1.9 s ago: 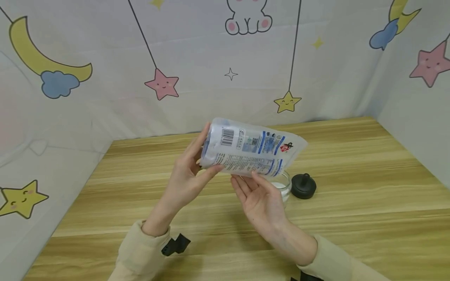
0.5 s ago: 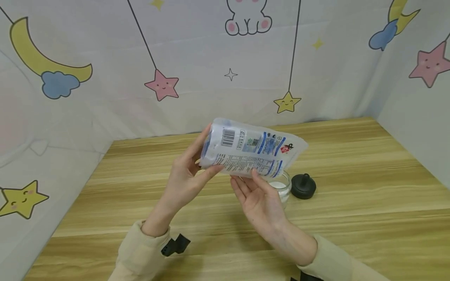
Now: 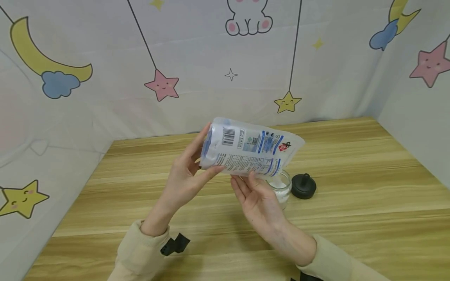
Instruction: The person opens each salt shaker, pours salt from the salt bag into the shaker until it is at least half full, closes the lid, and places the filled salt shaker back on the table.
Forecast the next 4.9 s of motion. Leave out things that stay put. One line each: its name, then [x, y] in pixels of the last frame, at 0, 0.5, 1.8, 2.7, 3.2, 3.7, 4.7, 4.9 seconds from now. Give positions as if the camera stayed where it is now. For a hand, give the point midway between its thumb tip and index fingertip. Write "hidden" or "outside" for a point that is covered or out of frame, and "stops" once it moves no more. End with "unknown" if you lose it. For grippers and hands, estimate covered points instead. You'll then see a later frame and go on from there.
white and blue salt bag: [251, 148] [251, 148] [251, 148] [250, 147] [251, 148] [250, 149] [245, 158] [243, 158]

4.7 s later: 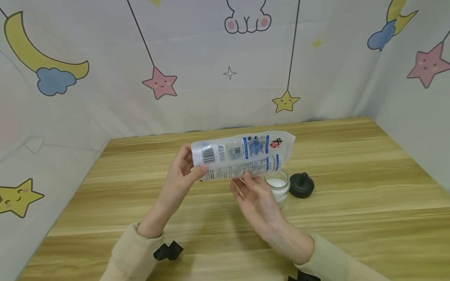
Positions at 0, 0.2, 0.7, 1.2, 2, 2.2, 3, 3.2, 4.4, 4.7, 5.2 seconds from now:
white and blue salt bag: [243, 156] [241, 156] [238, 156] [235, 158] [232, 158] [230, 158] [225, 160] [225, 160] [220, 162] [219, 163] [216, 166]
left hand: [204, 158] [203, 160] [201, 159] [200, 162] [198, 164] [197, 166] [194, 166] [195, 168] [191, 169] [190, 171] [191, 175]
right hand: [242, 168] [241, 168] [241, 169] [240, 168] [238, 170] [237, 170] [235, 169] [236, 170] [232, 168] stops

